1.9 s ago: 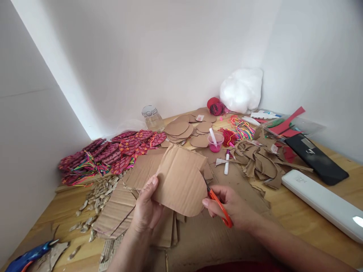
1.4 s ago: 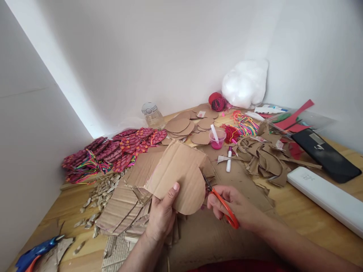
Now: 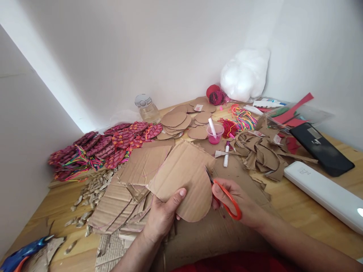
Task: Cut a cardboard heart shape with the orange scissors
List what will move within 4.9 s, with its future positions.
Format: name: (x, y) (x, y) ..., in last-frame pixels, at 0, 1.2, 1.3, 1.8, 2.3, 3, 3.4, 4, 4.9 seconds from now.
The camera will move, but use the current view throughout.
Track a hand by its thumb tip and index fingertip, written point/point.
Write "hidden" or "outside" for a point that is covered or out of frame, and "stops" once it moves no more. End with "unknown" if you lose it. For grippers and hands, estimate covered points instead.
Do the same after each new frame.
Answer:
left hand: (184, 187)/(173, 176) (191, 190)/(182, 187) (191, 191)/(182, 188) (192, 191)/(185, 190) (192, 192)/(185, 193) (192, 191)/(187, 194) (186, 187)/(174, 175) (191, 190)/(180, 182) (193, 192)/(187, 196)
right hand: (210, 184)/(216, 203) (209, 188)/(218, 202) (209, 188)/(218, 202) (209, 189)/(219, 203) (207, 191)/(218, 203) (206, 193)/(220, 202) (208, 191)/(219, 208) (208, 189)/(218, 204) (209, 188)/(218, 205)

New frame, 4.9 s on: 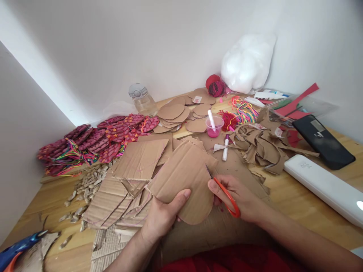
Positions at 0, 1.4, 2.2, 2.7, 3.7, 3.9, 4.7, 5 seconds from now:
partly cut cardboard heart: (184, 180) (190, 188) (195, 195) (175, 172) (185, 182) stops
orange-handled scissors: (223, 192) (239, 181) (239, 183) (235, 185) (228, 191) (227, 191) (225, 190) (224, 190)
left hand: (191, 187)/(184, 191) (189, 188)/(178, 170) (191, 195)/(187, 181) (175, 179)/(161, 166) (190, 187)/(178, 174) (188, 188)/(181, 177) (195, 189)/(188, 187) (195, 189)/(188, 188)
right hand: (207, 183)/(217, 200) (214, 176)/(214, 177) (216, 180)/(225, 179) unknown

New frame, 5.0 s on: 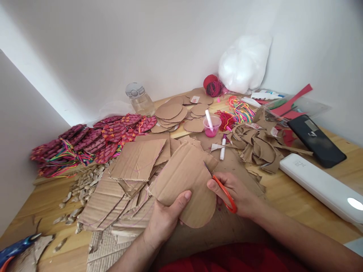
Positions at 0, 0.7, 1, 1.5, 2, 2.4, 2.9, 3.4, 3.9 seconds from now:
partly cut cardboard heart: (185, 183) (184, 183) (183, 181) (183, 179) (182, 179) (182, 179) (168, 172) (177, 174) (185, 186)
orange-handled scissors: (221, 189) (220, 190) (220, 190) (220, 188) (220, 188) (220, 188) (221, 197) (233, 170) (232, 175)
left hand: (193, 189)/(186, 187) (189, 187)/(178, 174) (189, 187)/(177, 173) (181, 185)/(172, 167) (182, 186)/(170, 168) (182, 186)/(170, 167) (165, 175)/(157, 164) (177, 179)/(168, 167) (181, 181)/(175, 170)
right hand: (205, 182)/(217, 194) (206, 182)/(216, 196) (205, 183)/(215, 195) (206, 182)/(215, 195) (206, 181)/(215, 194) (207, 183)/(216, 195) (207, 185)/(214, 204) (216, 166)/(218, 162) (212, 170)/(214, 168)

